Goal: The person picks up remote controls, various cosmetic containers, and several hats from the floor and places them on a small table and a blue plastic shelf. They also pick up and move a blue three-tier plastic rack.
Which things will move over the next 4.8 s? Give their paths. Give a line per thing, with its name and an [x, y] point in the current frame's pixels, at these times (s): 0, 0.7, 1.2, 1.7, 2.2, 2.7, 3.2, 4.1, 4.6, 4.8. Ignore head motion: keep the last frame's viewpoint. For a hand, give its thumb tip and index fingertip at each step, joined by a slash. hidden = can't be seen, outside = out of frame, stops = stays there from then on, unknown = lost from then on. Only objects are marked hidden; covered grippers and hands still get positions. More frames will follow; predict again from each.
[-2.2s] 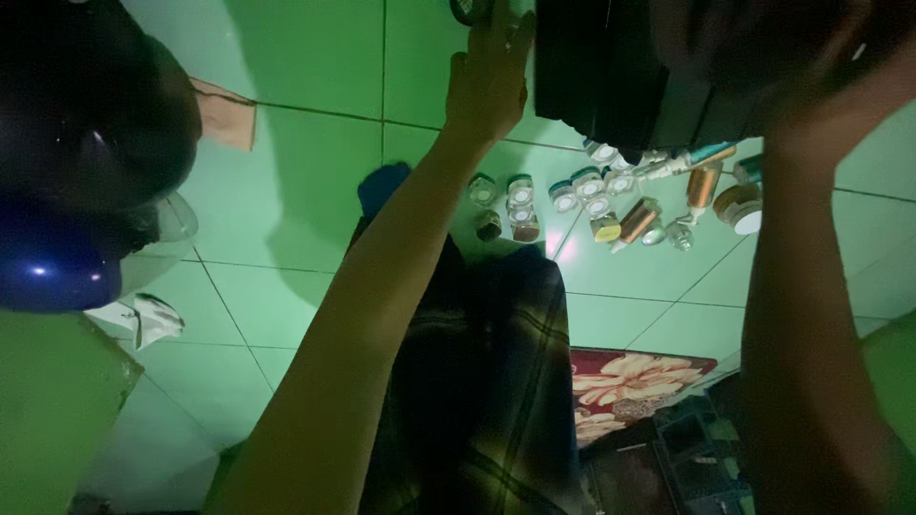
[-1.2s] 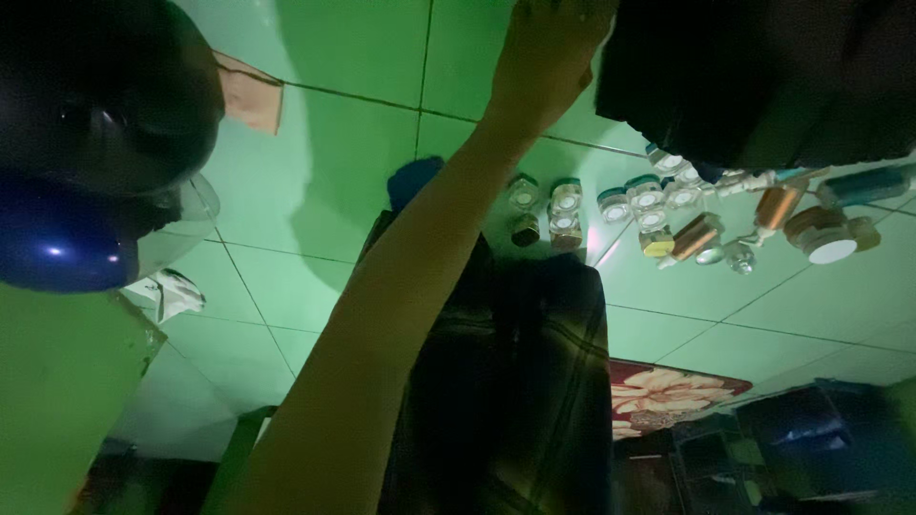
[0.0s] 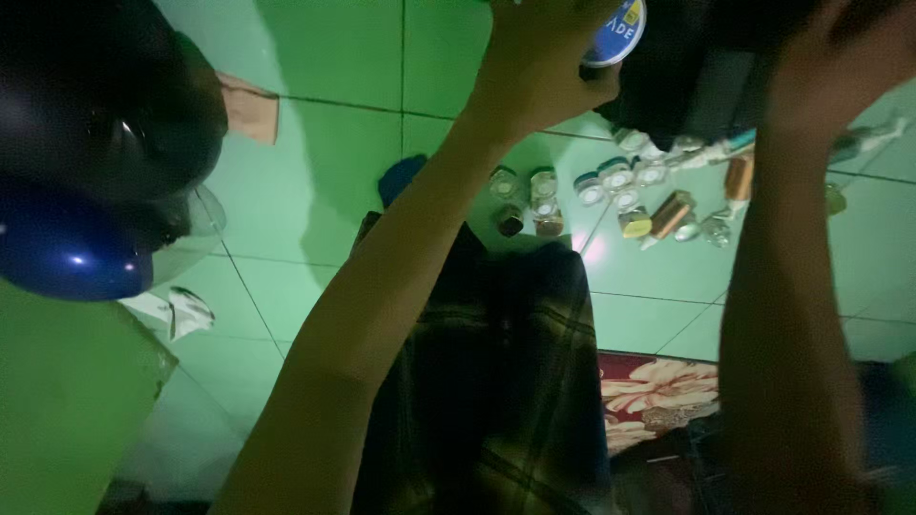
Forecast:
blue-lidded pomade jar: [613, 31] [630, 39] outside hidden outside outside outside outside outside outside
left hand: [605, 77]/outside [615, 100]/outside outside unknown
right hand: [820, 32]/[876, 7] [692, 124]/[746, 99] outside outside outside outside outside outside outside outside

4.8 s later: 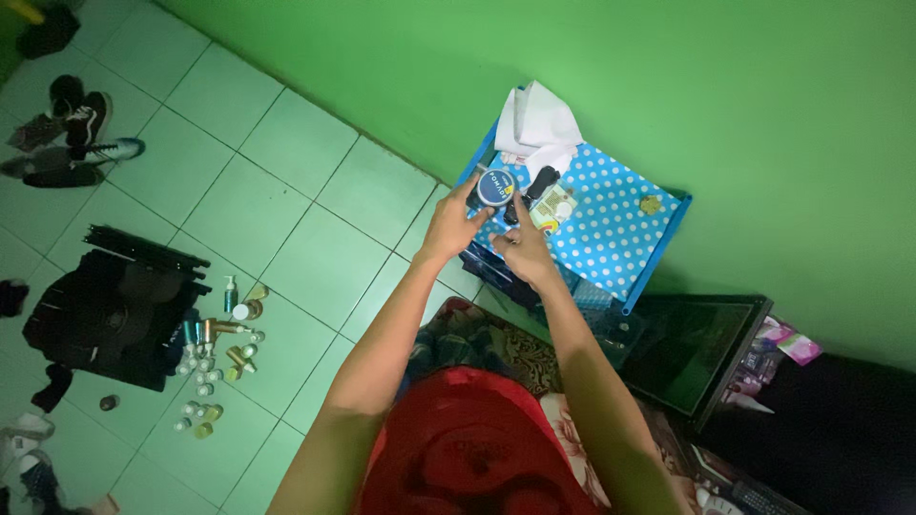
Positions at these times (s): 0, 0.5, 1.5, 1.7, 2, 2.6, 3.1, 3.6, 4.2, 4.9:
blue-lidded pomade jar: [495, 189] [503, 218] stops
small round black jar: [107, 402] [107, 402] [107, 402] [107, 402] [107, 402] [107, 402] [107, 402] [107, 402] [80, 442] [51, 449]
left hand: [491, 211]/[474, 173] [413, 248]/[386, 217] outside outside outside outside outside outside outside outside
right hand: [493, 241]/[520, 193] [422, 249]/[424, 228] outside outside outside outside outside outside outside outside

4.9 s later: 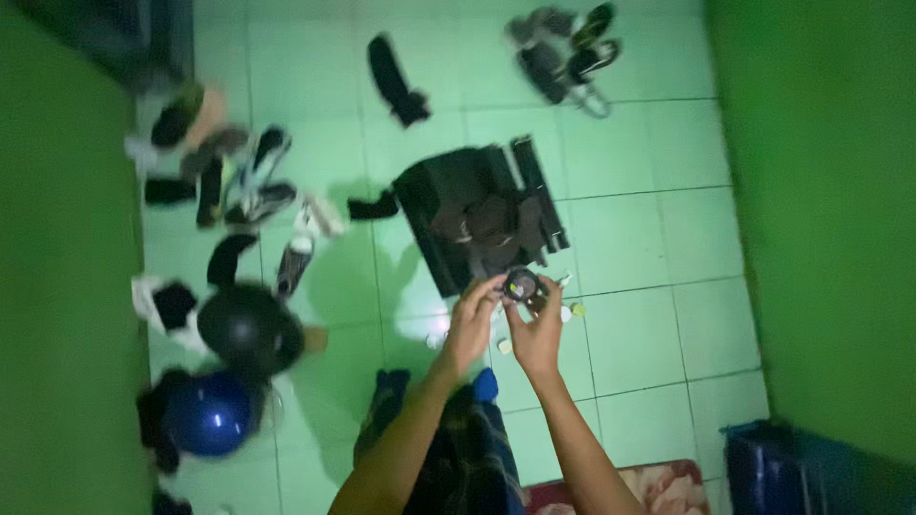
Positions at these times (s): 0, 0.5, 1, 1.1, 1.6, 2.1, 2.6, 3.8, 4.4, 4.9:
small round black jar: [521, 285] [676, 435] outside outside outside outside outside outside outside outside
left hand: [491, 294]/[503, 278] [679, 488]/[716, 464] outside outside outside outside outside outside outside outside
right hand: [505, 299]/[538, 275] [691, 498]/[760, 500] outside outside outside outside outside outside outside outside

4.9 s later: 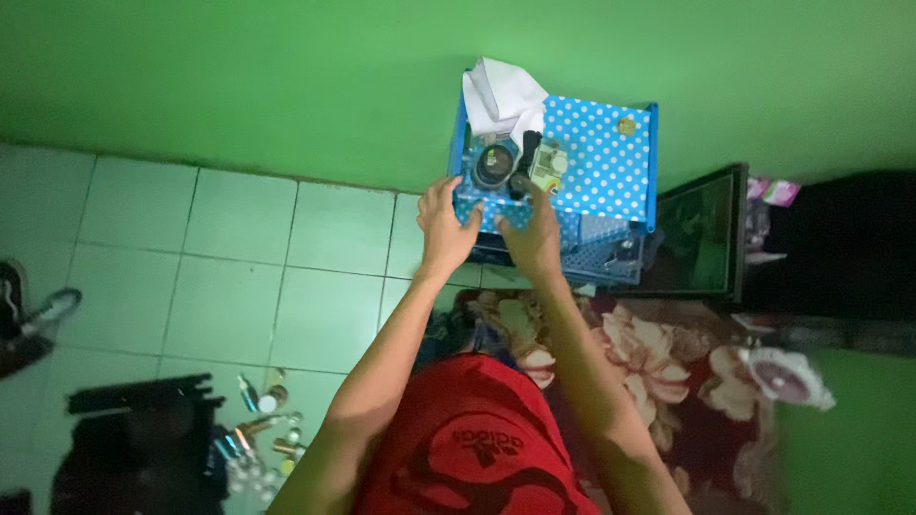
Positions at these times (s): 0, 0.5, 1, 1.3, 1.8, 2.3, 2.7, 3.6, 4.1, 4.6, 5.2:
left hand: [479, 211]/[459, 177] [454, 270]/[431, 253] [317, 495]/[284, 498] outside outside outside outside outside outside outside outside
right hand: [498, 218]/[526, 182] [469, 281]/[479, 250] [322, 480]/[311, 451] outside outside outside outside outside outside outside outside

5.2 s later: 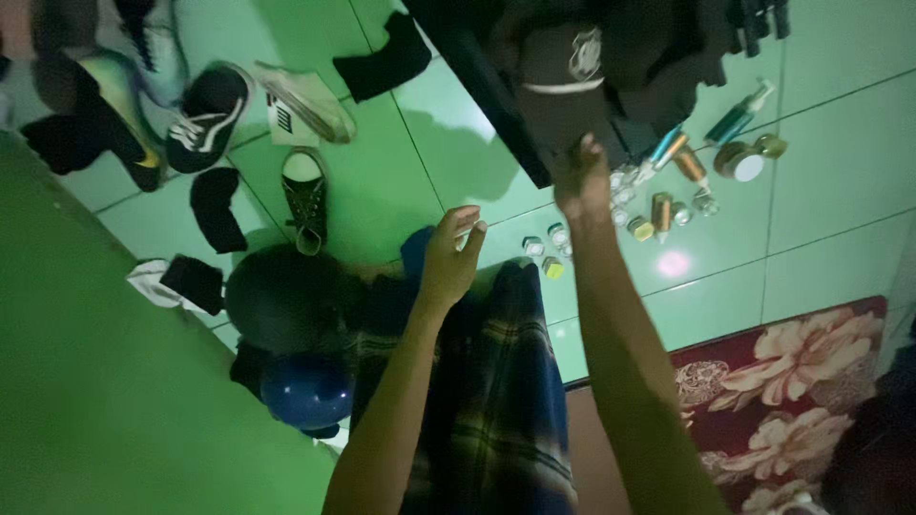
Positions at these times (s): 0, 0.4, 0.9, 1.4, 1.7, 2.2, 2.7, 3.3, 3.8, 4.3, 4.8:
dark brown cap with white crest: [572, 79] [552, 210] outside outside outside outside outside outside outside outside outside
left hand: [483, 226]/[474, 209] [339, 277]/[473, 250] unknown
right hand: [600, 146]/[592, 152] [618, 347]/[609, 322] outside outside outside outside outside outside outside outside unknown

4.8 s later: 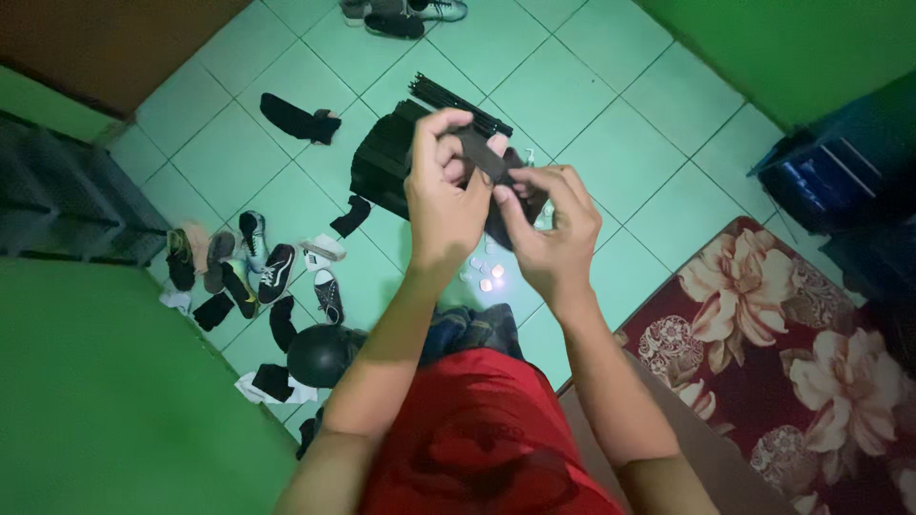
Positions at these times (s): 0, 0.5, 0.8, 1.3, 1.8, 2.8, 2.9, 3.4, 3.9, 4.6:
dark brown cap with white crest: [501, 179] [536, 115] [507, 115] [529, 108] [718, 170] outside outside outside outside outside
left hand: [497, 149]/[469, 122] [534, 157]/[548, 154] [523, 142]/[531, 145] [539, 147]/[544, 148] [693, 255]/[713, 193] outside outside outside outside outside
right hand: [503, 191]/[519, 173] [550, 163]/[564, 151] [532, 155]/[546, 145] [545, 160]/[559, 150] [746, 221]/[772, 217] outside outside outside outside outside

